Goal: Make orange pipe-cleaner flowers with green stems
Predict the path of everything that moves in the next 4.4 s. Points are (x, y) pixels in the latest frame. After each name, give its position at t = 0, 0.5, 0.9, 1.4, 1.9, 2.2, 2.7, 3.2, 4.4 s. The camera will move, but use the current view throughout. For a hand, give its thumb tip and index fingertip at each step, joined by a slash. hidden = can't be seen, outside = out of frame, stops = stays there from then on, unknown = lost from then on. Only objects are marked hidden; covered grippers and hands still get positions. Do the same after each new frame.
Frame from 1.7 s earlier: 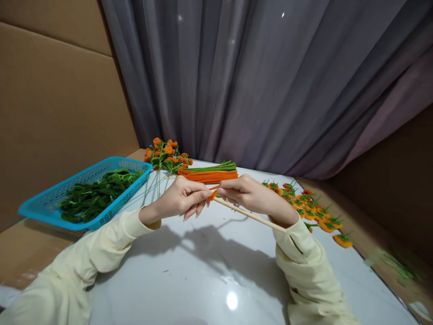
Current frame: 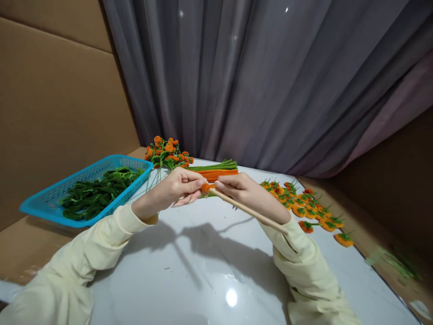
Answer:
wooden stick: (246, 209) (236, 180) (221, 176) (230, 196) (238, 213) (244, 204) (225, 177) (223, 202) (242, 203)
orange pipe cleaner: (208, 188) (207, 180) (208, 181) (209, 185) (210, 191) (208, 182) (202, 180) (208, 187) (211, 188)
left hand: (210, 181)/(203, 198) (201, 180)/(207, 177) (197, 180)/(211, 179) (203, 179)/(206, 182) (208, 183)/(208, 187) (204, 178)/(213, 180) (193, 174)/(207, 174) (204, 179)/(205, 190) (213, 184)/(210, 191)
right hand: (214, 183)/(228, 198) (207, 186)/(213, 199) (208, 186)/(210, 202) (228, 189)/(230, 199) (224, 186)/(235, 200) (212, 183)/(221, 200) (202, 180)/(202, 195) (220, 186)/(225, 196) (215, 184)/(223, 201)

